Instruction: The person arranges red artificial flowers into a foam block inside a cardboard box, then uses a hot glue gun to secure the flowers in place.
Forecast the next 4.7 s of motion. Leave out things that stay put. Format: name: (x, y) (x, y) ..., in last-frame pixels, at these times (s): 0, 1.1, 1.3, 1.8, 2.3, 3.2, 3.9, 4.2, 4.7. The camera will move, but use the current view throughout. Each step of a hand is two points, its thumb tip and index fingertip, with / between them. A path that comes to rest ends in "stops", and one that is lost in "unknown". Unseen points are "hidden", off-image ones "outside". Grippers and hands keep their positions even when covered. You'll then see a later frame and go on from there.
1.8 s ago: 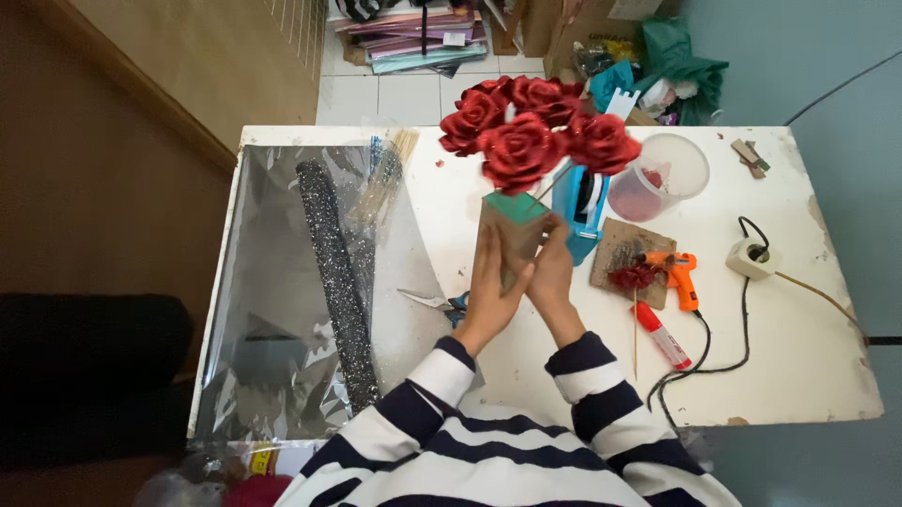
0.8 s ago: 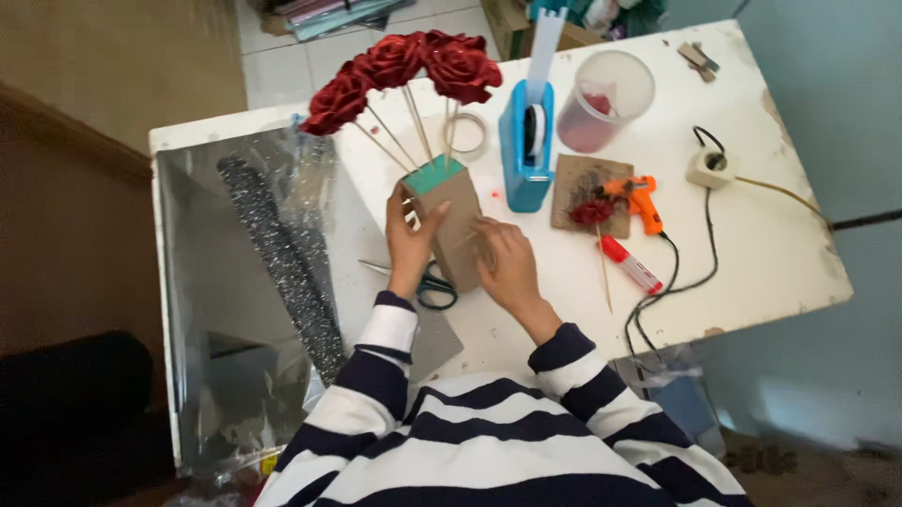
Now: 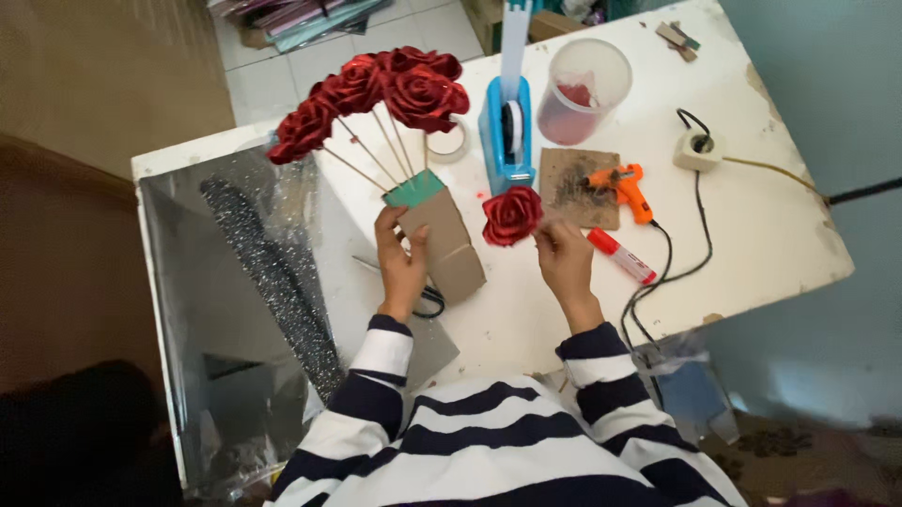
cardboard box with green foam and red roses: (426, 214) (418, 211) (419, 211) (418, 214) (423, 209) (417, 209) (420, 208) (421, 207) (434, 196)
red artificial rose on a stick: (512, 215) (471, 209) (467, 209) (468, 209) (492, 170) (405, 90) (408, 106) stops
left hand: (421, 232)/(401, 213) (426, 228)/(408, 209) (427, 228)/(408, 210) (429, 231)/(410, 212) (430, 229)/(412, 210) (429, 226)/(412, 206) (431, 227)/(418, 208) (433, 226)/(418, 207) (437, 229)/(409, 196)
right hand: (537, 238)/(540, 239) (460, 214)/(480, 221) (451, 216)/(471, 227) (458, 215)/(484, 230) (489, 192)/(497, 204) (396, 169)/(397, 160) (409, 180)/(409, 178) (408, 180)/(413, 176) (367, 205)/(372, 152)

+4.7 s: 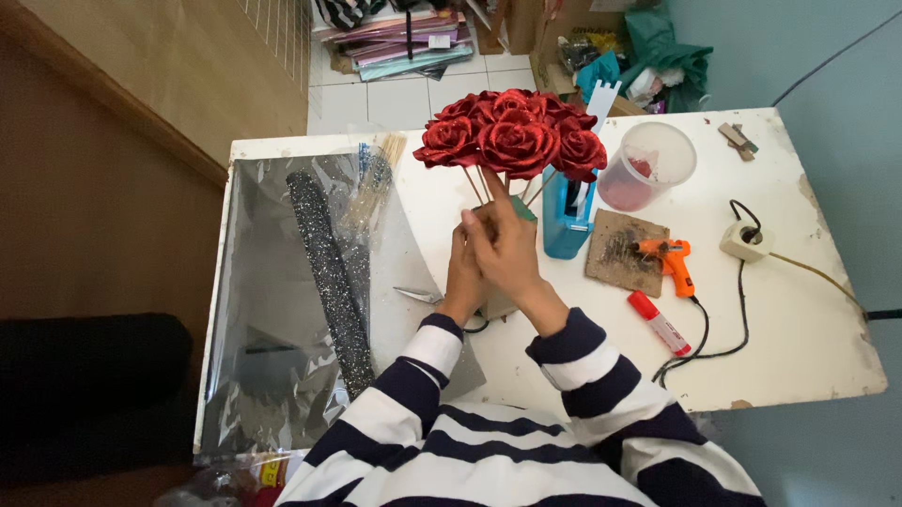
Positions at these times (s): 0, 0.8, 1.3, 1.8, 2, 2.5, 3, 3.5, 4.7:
cardboard box with green foam and red roses: (507, 228) (495, 235) (496, 234) (490, 228) (491, 231) (490, 234) (491, 228) (480, 229) (486, 201)
red artificial rose on a stick: (517, 144) (513, 156) (508, 161) (482, 143) (473, 142) (476, 182) (486, 158) (453, 185) (475, 213)
left hand: (503, 258)/(485, 223) (501, 262)/(494, 239) (500, 256)/(492, 236) (486, 243)/(474, 223) (485, 243)/(473, 221) (486, 245)/(458, 204) (481, 242)/(465, 206) (409, 215)/(437, 190) (423, 220)/(460, 200)
right hand: (466, 219)/(482, 176) (506, 217)/(508, 215) (503, 219)/(503, 219) (516, 218)/(534, 194) (507, 241)/(511, 206) (507, 242)/(511, 218) (510, 238)/(514, 217) (505, 245)/(501, 230) (517, 221)/(522, 200)

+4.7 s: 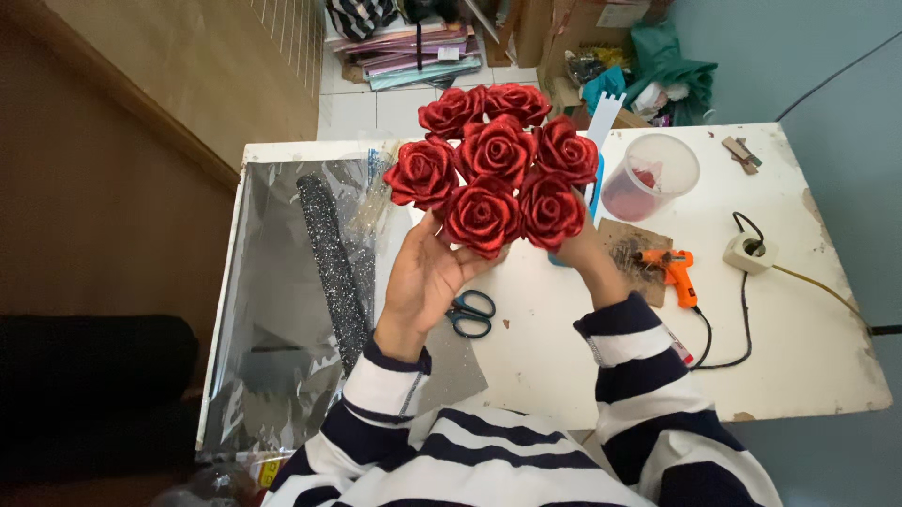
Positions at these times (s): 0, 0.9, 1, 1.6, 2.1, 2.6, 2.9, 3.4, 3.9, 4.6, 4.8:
cardboard box with green foam and red roses: (493, 204) (502, 224) (504, 225) (505, 221) (511, 214) (515, 207) (509, 198) (497, 206) (498, 202) (503, 228) (503, 233)
red artificial rose on a stick: (482, 215) (467, 259) (467, 258) (461, 245) (464, 232) (470, 223) (473, 198) (475, 168) (492, 126) (481, 130) (476, 134)
left hand: (432, 219)/(468, 202) (395, 238)/(426, 220) (396, 235)/(428, 216) (384, 214)/(433, 197) (397, 199)/(443, 189) (428, 202)/(455, 189) (432, 192)/(462, 178) (436, 171)/(462, 164) (442, 180)/(463, 162) (493, 210)/(493, 208) (490, 212)/(490, 213)
right hand: (523, 226)/(528, 205) (580, 204)/(553, 207) (615, 191)/(547, 187) (646, 183)/(565, 170) (653, 183)/(577, 170) (653, 178)/(578, 169) (653, 152)/(564, 157) (526, 223)/(549, 178) (488, 223)/(509, 174) (497, 247)/(505, 212) (495, 252)/(502, 218)

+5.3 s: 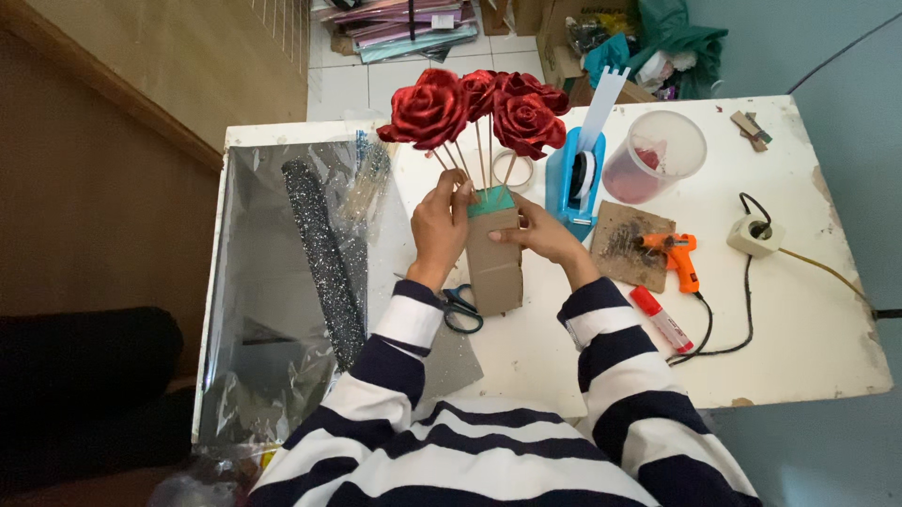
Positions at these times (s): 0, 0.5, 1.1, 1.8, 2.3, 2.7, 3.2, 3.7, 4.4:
red artificial rose on a stick: (428, 110) (422, 111) (425, 112) (453, 127) (455, 141) (455, 173) (461, 150) (461, 159) (450, 146)
left hand: (467, 190)/(468, 190) (468, 191)/(469, 191) (467, 193)/(468, 193) (478, 207)/(478, 207) (476, 212)/(480, 211) (472, 217)/(478, 213) (477, 211)/(478, 207) (479, 213)/(481, 209) (471, 207)/(474, 200)
right hand: (487, 244)/(490, 203) (489, 244)/(491, 204) (488, 243)/(490, 201) (491, 245)/(495, 205) (489, 249)/(493, 207) (492, 255)/(494, 198) (486, 247)/(500, 187) (489, 249)/(512, 188) (487, 248)/(497, 192)

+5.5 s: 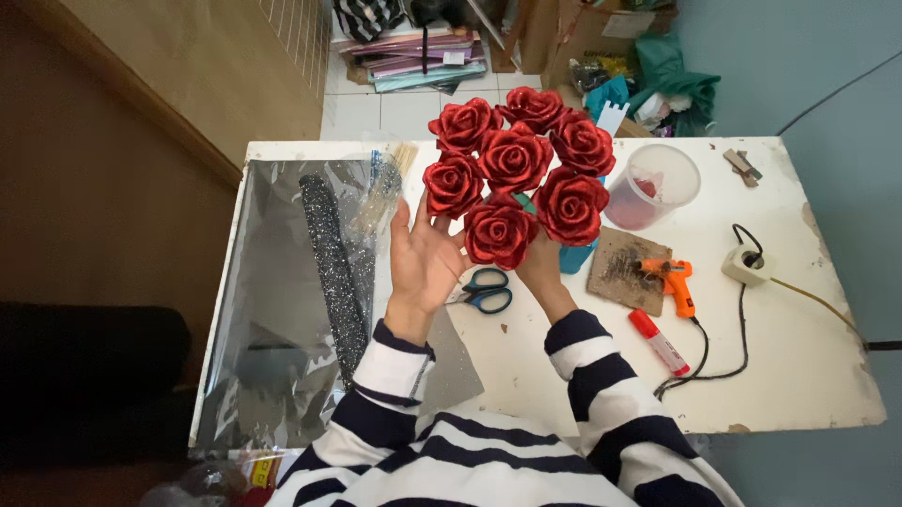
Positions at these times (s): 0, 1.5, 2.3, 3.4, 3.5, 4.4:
cardboard box with green foam and red roses: (519, 208) (515, 229) (499, 222) (497, 203) (495, 199) (488, 227)
red artificial rose on a stick: (452, 184) (454, 204) (441, 180) (441, 140) (439, 138) hidden
left hand: (401, 208)/(434, 187) (410, 198)/(456, 184) (392, 193)/(432, 175) (396, 172)/(427, 150) (398, 172)/(425, 150) (458, 234)/(441, 206)
right hand: (502, 234)/(521, 210) (632, 178)/(535, 200) (626, 178)/(538, 175) (634, 159)/(540, 168) (632, 163)/(542, 174) (493, 253)/(527, 212)

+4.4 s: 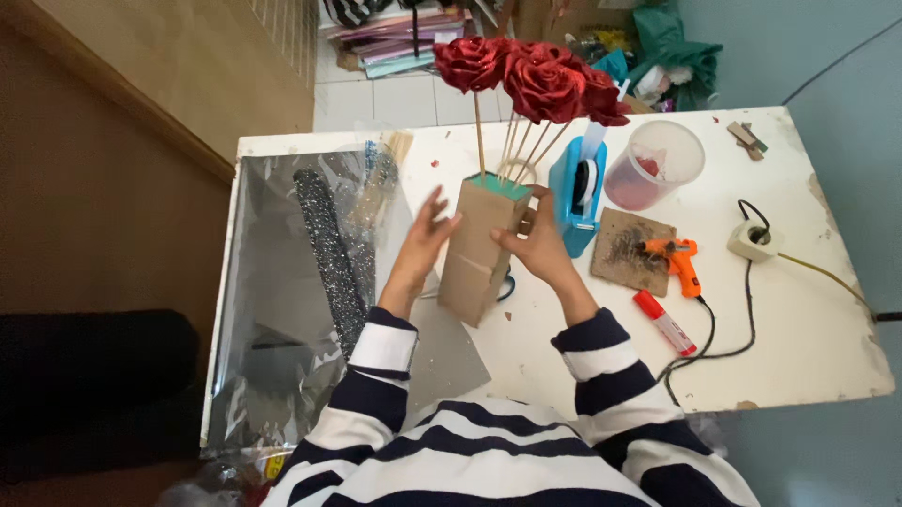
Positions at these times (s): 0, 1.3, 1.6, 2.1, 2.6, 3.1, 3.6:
cardboard box with green foam and red roses: (489, 214) (544, 248) (527, 245) (504, 253) (500, 250) (549, 253) (557, 258)
orange hot glue gun: (679, 259) (679, 259) (679, 259) (679, 259) (679, 259) (679, 259) (658, 242)
left hand: (458, 222)/(440, 194) (556, 262)/(519, 232) (520, 247)/(489, 227) (476, 229)/(478, 220) (474, 229)/(475, 218) (562, 280)/(519, 232) (571, 279)/(525, 240)
right hand: (495, 240)/(528, 197) (550, 249)/(581, 238) (541, 250)/(554, 214) (518, 255)/(526, 216) (513, 251)/(522, 213) (576, 255)/(574, 222) (652, 263)/(666, 255)

